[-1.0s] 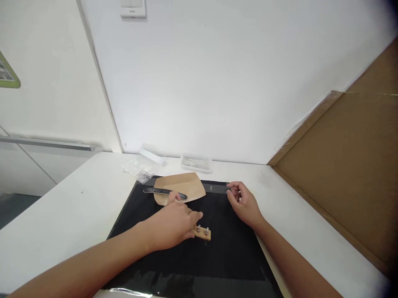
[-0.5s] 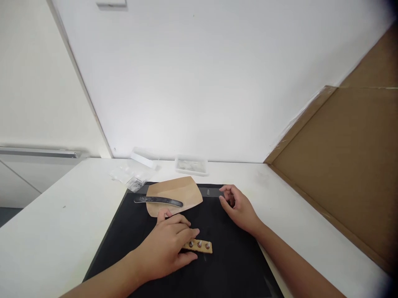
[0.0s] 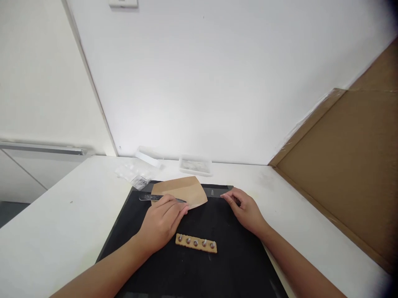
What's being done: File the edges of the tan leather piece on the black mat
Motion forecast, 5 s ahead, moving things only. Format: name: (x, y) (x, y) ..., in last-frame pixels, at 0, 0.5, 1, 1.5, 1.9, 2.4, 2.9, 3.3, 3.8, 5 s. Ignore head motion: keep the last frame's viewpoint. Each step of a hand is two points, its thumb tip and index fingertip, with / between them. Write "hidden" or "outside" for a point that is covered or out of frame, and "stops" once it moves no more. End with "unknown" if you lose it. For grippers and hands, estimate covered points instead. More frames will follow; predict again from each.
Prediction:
dark curved nail file: (160, 198) (160, 198) (160, 198) (160, 198) (160, 198) (160, 198) (160, 198) (160, 198) (160, 198) (176, 206)
tan paper tray: (182, 191) (182, 191) (182, 191) (182, 191) (182, 191) (182, 191) (182, 191) (182, 191) (182, 191) (184, 199)
clear artificial nail tip: (212, 193) (212, 193) (212, 191) (210, 193) (212, 190) (190, 219) (180, 237) (180, 238) (180, 237) (205, 199)
left hand: (184, 210)/(190, 207) (178, 207)/(187, 198) (190, 229)/(190, 219) (189, 227)/(188, 218) (188, 225)/(187, 215) (176, 206)/(179, 203) (177, 206)/(179, 203) (176, 204)/(178, 202) stops
right hand: (225, 194)/(224, 199) (219, 187)/(215, 179) (211, 194)/(211, 187) (211, 194)/(212, 190) (214, 190)/(215, 189) (190, 226)/(193, 216) (177, 244)/(185, 234) (177, 244)/(185, 235) (178, 243)/(187, 237) (209, 201)/(206, 201)

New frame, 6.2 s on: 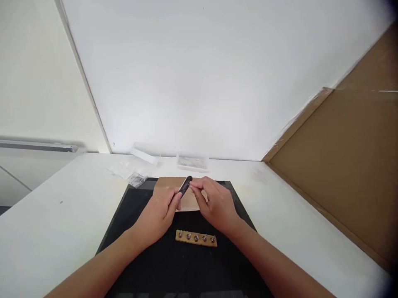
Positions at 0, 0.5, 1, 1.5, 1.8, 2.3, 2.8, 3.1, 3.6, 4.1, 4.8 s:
dark curved nail file: (183, 188) (184, 190) (184, 190) (184, 194) (184, 189) (184, 187) (184, 187) (184, 188) (184, 191) (180, 196) (177, 194)
clear artificial nail tip: (190, 185) (189, 185) (189, 187) (187, 193) (189, 187) (187, 185) (189, 183) (187, 191) (194, 188) (191, 191) (192, 192)
left hand: (179, 194)/(179, 208) (181, 198)/(177, 212) (181, 199)/(177, 213) (181, 200)/(177, 215) (180, 200)/(177, 213) (178, 199)/(179, 206) (179, 198)/(180, 207) (178, 196)/(180, 203) (180, 198)/(183, 203) (184, 202)/(184, 190) (180, 197)/(184, 186)
right hand: (195, 188)/(192, 189) (192, 187)/(196, 197) (191, 186)/(196, 196) (191, 188)/(195, 197) (190, 187)/(194, 196) (189, 188)/(193, 198) (190, 186)/(193, 195) (189, 190)/(191, 195) (195, 187)/(196, 188) (192, 191)/(193, 192) (193, 194)/(192, 194)

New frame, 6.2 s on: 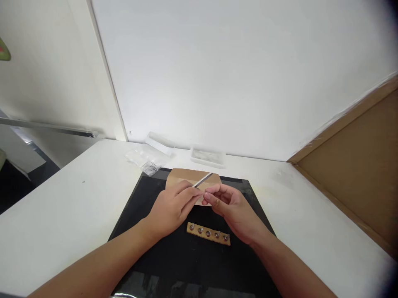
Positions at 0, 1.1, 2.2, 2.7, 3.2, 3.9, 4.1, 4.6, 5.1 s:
clear artificial nail tip: (203, 194) (205, 189) (209, 185) (207, 182) (207, 184) (205, 187) (205, 187) (214, 183) (212, 185)
left hand: (197, 196)/(204, 192) (201, 194)/(208, 202) (200, 195)/(199, 209) (198, 195)/(204, 197) (198, 195)/(207, 192) (198, 198)/(207, 189) (198, 197)/(207, 190) (195, 193)/(202, 192) (198, 199)/(206, 197)
right hand: (205, 193)/(205, 193) (208, 190)/(207, 191) (210, 185)/(211, 194) (207, 186)/(208, 195) (210, 185)/(210, 194) (210, 184)/(210, 194) (209, 186)/(210, 196) (215, 185)/(216, 188) (213, 188)/(213, 191)

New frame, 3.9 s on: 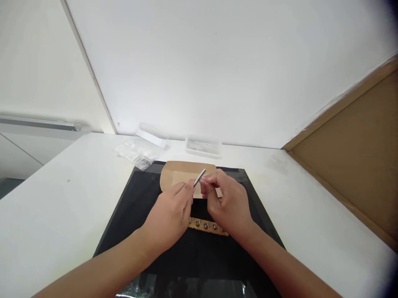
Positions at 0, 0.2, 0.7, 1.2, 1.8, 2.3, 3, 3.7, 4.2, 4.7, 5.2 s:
dark curved nail file: (198, 179) (198, 178) (195, 175) (200, 181) (155, 157) hidden hidden hidden hidden hidden hidden
clear artificial nail tip: (201, 180) (201, 180) (211, 174) (209, 177) (209, 174) (208, 177) (199, 185) (199, 188) (201, 196) (199, 197) (194, 216)
left hand: (194, 191)/(203, 181) (194, 190)/(203, 183) (190, 187)/(199, 184) (194, 193)/(202, 190) (153, 162)/(153, 164) (179, 173)/(188, 171) (196, 187)/(203, 184) (198, 186)/(199, 186) (203, 193)/(201, 191) (204, 194)/(195, 190) (188, 182)/(186, 187)
right hand: (207, 176)/(207, 186) (205, 178)/(207, 188) (212, 177)/(213, 180) (210, 180)/(210, 183) (211, 177)/(212, 177) (209, 179)/(210, 180) (205, 183)/(206, 187) (201, 190)/(205, 191) (198, 197)/(206, 199) (193, 202)/(202, 194) (184, 229)/(203, 214)

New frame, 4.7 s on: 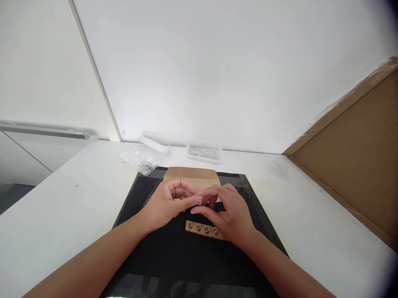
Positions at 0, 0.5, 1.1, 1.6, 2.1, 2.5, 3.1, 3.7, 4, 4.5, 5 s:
clear artificial nail tip: (199, 202) (194, 221) (192, 222) stops
left hand: (203, 199)/(195, 195) (188, 187)/(187, 192) (179, 186)/(189, 188) (182, 190)/(187, 193) stops
right hand: (193, 206)/(201, 199) (185, 233)/(203, 219) (183, 233)/(198, 219) (183, 235)/(198, 221) (185, 233)/(197, 222) (186, 232)/(197, 222) (185, 232)/(198, 220) (186, 231)/(199, 222) (185, 231)/(198, 223) (187, 230)/(199, 223) (189, 231)/(197, 222)

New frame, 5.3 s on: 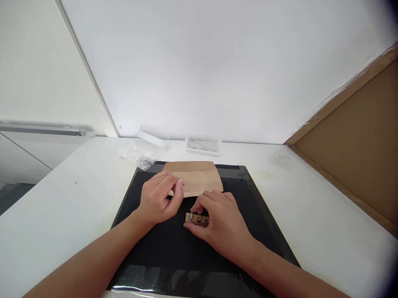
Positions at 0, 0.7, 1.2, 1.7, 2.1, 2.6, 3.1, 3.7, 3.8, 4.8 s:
clear artificial nail tip: hidden hidden hidden hidden hidden hidden (219, 134) (259, 105) (261, 104) (200, 132)
left hand: (180, 184)/(183, 189) (178, 179)/(187, 182) (175, 178)/(172, 149) (180, 179)/(164, 151) (174, 176)/(167, 159) (172, 174)/(165, 159) (173, 174)/(166, 162) (174, 175)/(167, 166) (175, 175)/(168, 166) (164, 168)/(163, 165)
right hand: (189, 223)/(198, 214) (199, 196)/(211, 201) (239, 166)/(229, 157) (224, 157)/(222, 147) (209, 143)/(208, 143) (209, 146)/(210, 148) (222, 132)/(221, 135) (263, 102)/(261, 102) (265, 102)/(264, 102) (200, 131)/(208, 135)

